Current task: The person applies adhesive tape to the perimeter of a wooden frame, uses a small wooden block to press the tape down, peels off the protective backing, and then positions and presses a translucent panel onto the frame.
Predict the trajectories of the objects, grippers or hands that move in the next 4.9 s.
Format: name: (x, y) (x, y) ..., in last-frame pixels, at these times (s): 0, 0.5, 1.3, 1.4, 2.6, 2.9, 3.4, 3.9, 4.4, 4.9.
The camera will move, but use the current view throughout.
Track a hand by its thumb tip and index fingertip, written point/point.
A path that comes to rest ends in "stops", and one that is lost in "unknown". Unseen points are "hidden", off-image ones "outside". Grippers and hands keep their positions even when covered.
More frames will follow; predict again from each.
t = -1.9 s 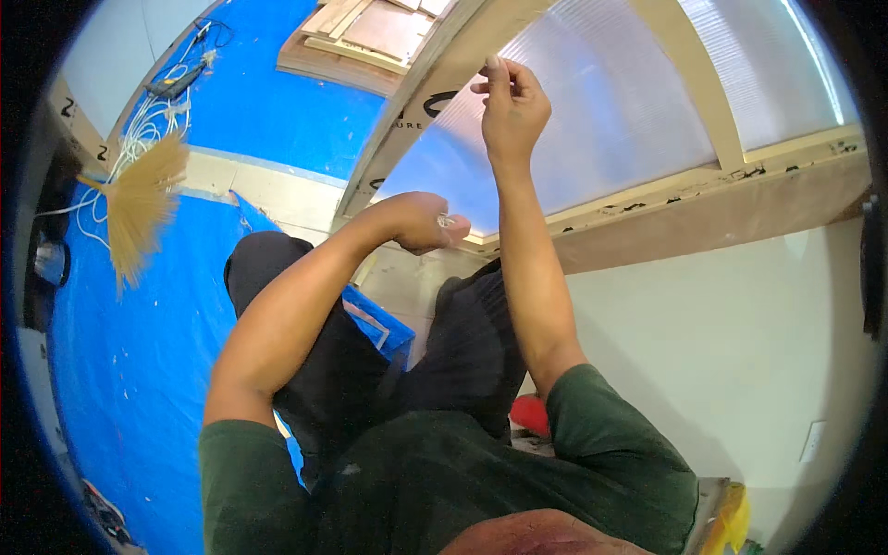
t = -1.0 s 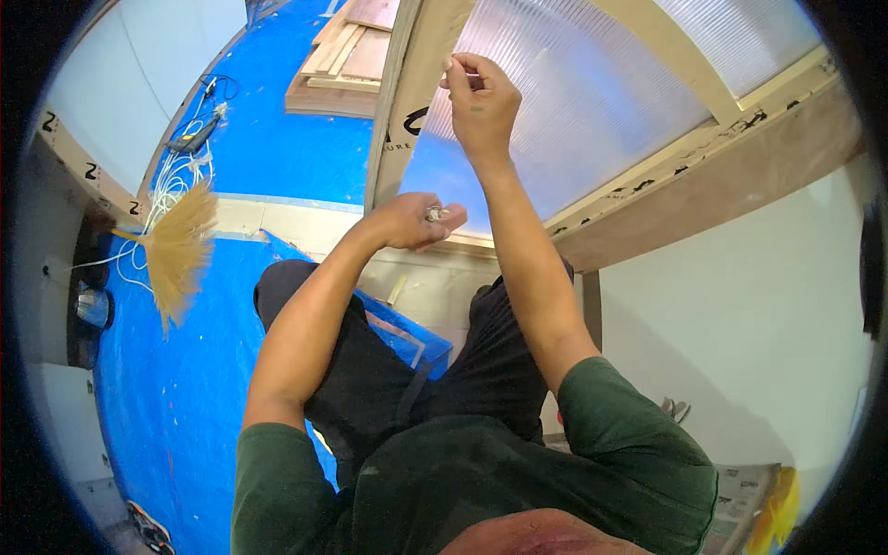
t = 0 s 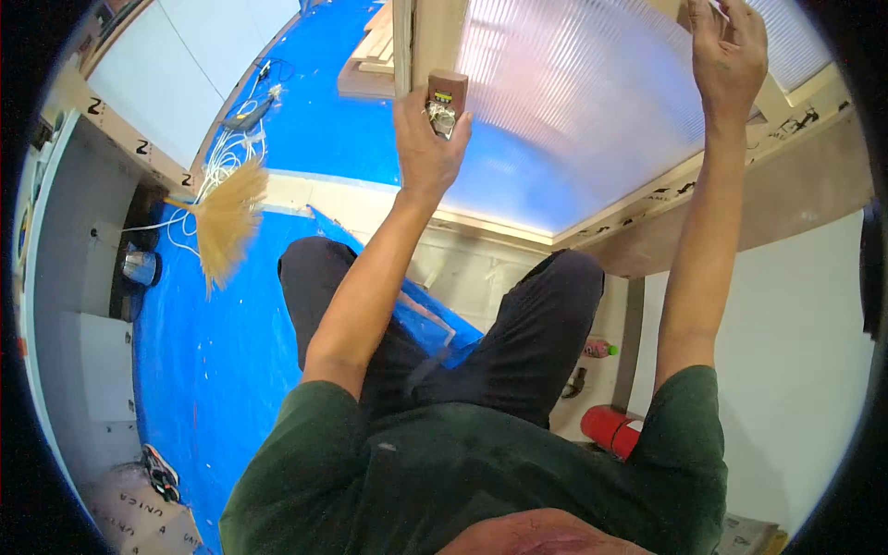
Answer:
small wooden block plane: (444, 105) (435, 99) (438, 43) (440, 42) outside (668, 153) (432, 19) outside outside (632, 97)
left hand: (470, 116)/(428, 85) (459, 108)/(418, 84) (463, 60)/(421, 25) (465, 58)/(422, 24) outside (629, 133)/(659, 132) (468, 31)/outside (478, 4)/outside outside (601, 92)/(626, 103)
right hand: outside outside outside outside outside (683, 3)/outside stops

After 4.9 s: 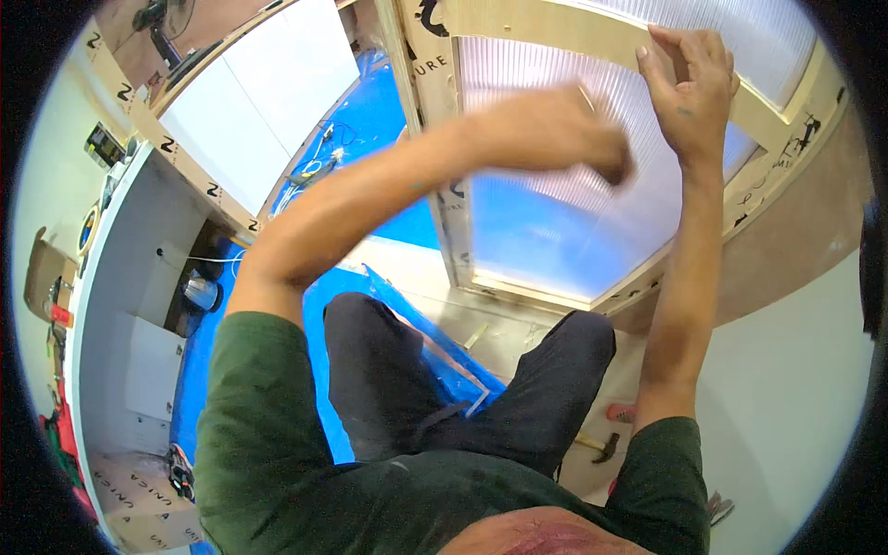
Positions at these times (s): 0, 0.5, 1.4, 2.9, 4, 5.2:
small wooden block plane: (613, 160) (433, 124) (444, 79) (479, 44) (509, 267) (503, 265)
left hand: (583, 161)/(608, 167) (465, 135)/(422, 108) (474, 88)/(430, 65) (466, 58)/(482, 18) (499, 284)/(508, 253) (491, 282)/(500, 251)
right hand: (643, 48)/(651, 28) (642, 48)/(648, 28) (643, 47)/(648, 26) (648, 49)/(657, 38) (490, 43)/(521, 25) (498, 40)/(541, 21)

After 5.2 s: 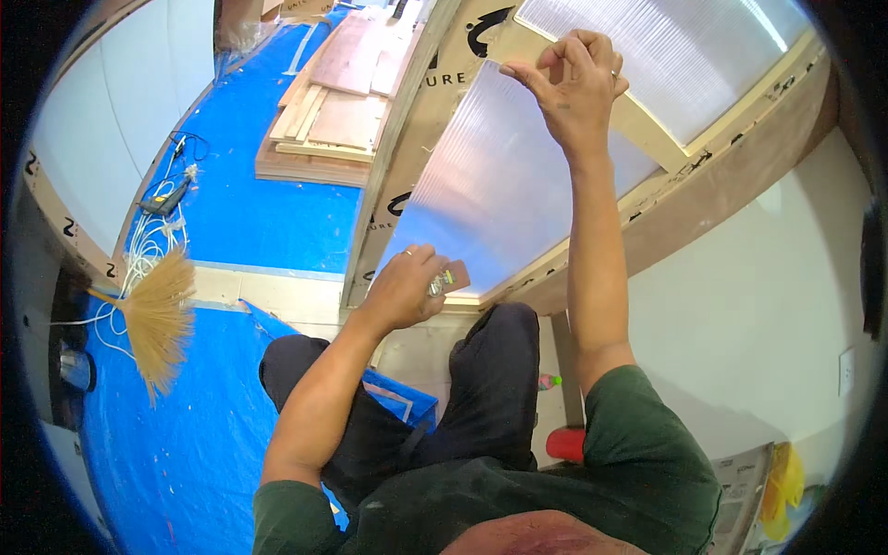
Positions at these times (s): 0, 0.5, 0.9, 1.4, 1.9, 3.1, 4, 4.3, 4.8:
small wooden block plane: (448, 279) (451, 274) (449, 276) (436, 250) (436, 124) (475, 66) (563, 278) (491, 170) (543, 114)
left hand: (437, 297)/(444, 266) (440, 292)/(446, 261) (438, 292)/(444, 265) (438, 266)/(434, 229) (454, 136)/(423, 100) (471, 83)/(487, 46) (541, 276)/(560, 260) (520, 171)/(491, 160) (559, 106)/(549, 115)
right hand: (503, 71)/(545, 65) (507, 75)/(529, 67) (516, 74)/(510, 70) (549, 91)/(559, 79) (575, 101)/(599, 73) (583, 100)/(604, 79) (601, 107)/(611, 83) (553, 217)/(552, 171) (563, 140)/(575, 96)

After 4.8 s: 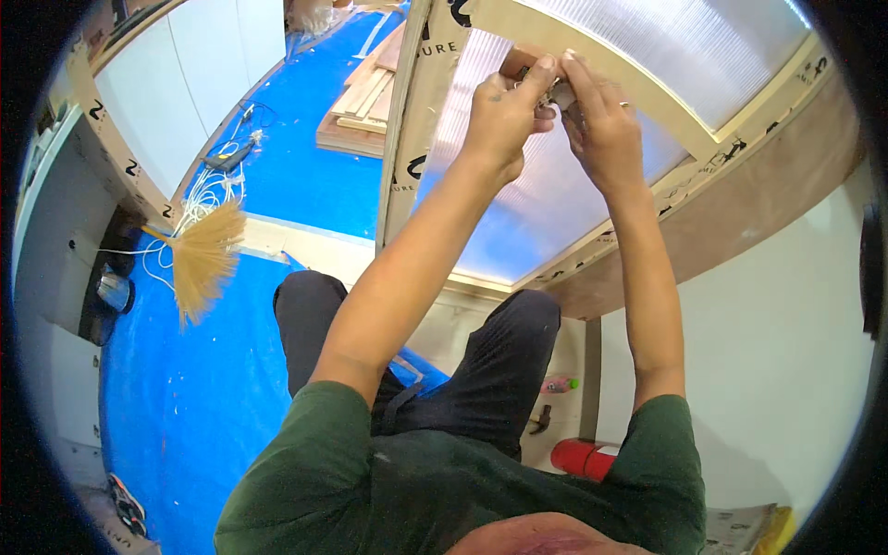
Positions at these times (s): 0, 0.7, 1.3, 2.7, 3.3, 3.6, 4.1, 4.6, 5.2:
small wooden block plane: (538, 79) (535, 56) (515, 48) (477, 132) (436, 83) (462, 25) (473, 29) (456, 40) (415, 219)
left hand: (551, 70)/(548, 81) (444, 46)/(412, 19) (438, 44)/(411, 14) (473, 142)/(471, 89) (459, 98)/(418, 73) (486, 46)/(449, 11) (483, 43)/(464, 6) (477, 64)/(441, 43) (435, 233)/(411, 218)
right hand: (565, 107)/(565, 59) (554, 84)/(546, 39) (533, 73)/(524, 31) (505, 133)/(481, 110) (523, 59)/(525, 43) (516, 64)/(517, 55) (591, 49)/(600, 38) (591, 52)/(595, 43) (585, 47)/(599, 39)

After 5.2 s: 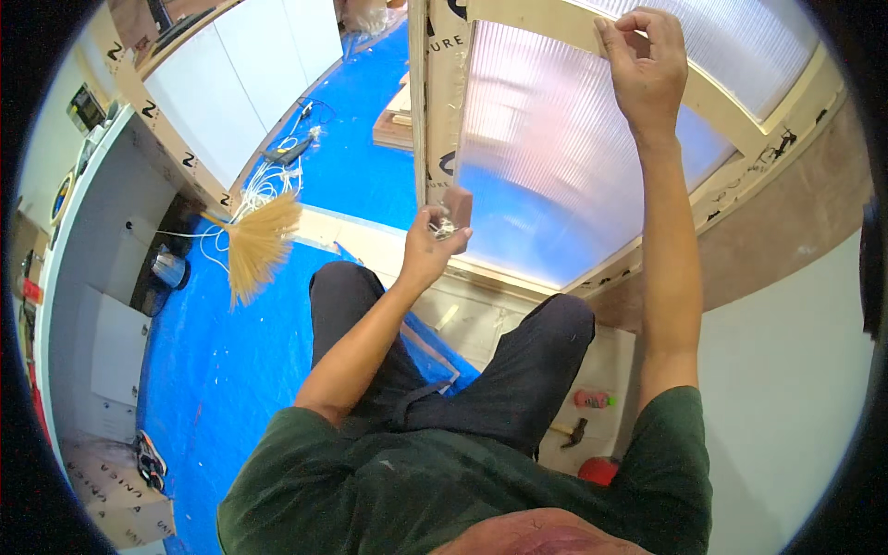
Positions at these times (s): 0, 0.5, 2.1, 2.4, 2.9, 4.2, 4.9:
small wooden block plane: (450, 215) (440, 214) (484, 204) (518, 204) (454, 203) (417, 115) (454, 72)
left hand: (468, 231)/(446, 215) (454, 235)/(441, 204) (455, 211)/(453, 214) (432, 280)/(424, 279) (459, 231)/(439, 189) (442, 124)/(403, 100) (475, 86)/(438, 56)
right hand: (598, 27)/(612, 17) (467, 64)/(482, 64) (502, 212)/(510, 156) (542, 208)/(535, 163) (456, 207)/(463, 160) (474, 27)/outside (535, 46)/(571, 0)

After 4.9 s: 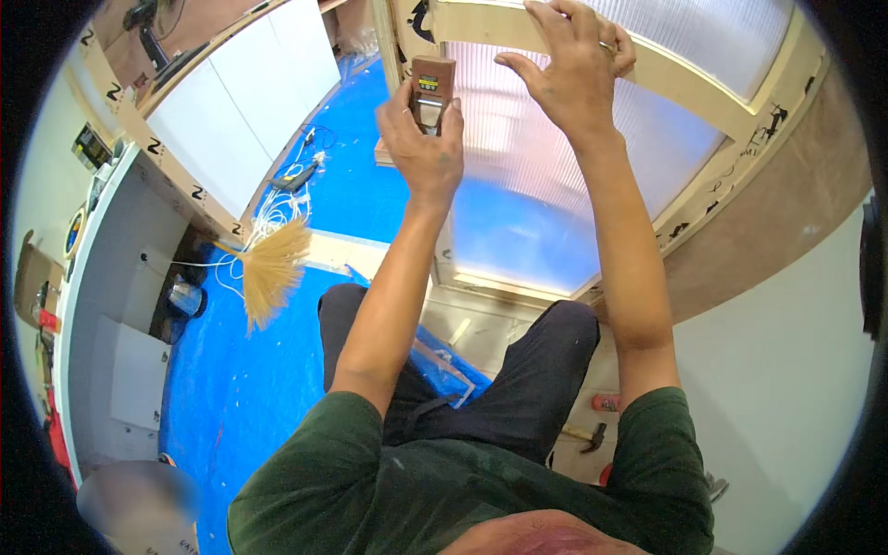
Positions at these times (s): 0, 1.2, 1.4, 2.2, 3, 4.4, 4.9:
small wooden block plane: (431, 94) (452, 98) (450, 107) (353, 163) (440, 129) hidden hidden
left hand: (454, 105)/(414, 80) (423, 79)/(461, 71) (425, 85)/(463, 85) (326, 164)/(365, 146) (436, 106)/(462, 106) (441, 243)/(456, 241) (448, 279)/(453, 274)
right hand: (506, 58)/(534, 7) (529, 41)/(536, 4) (537, 35)/(540, 1) (449, 160)/(454, 166) (454, 178)/(459, 179) (568, 215)/(566, 217) (564, 214)/(561, 219)

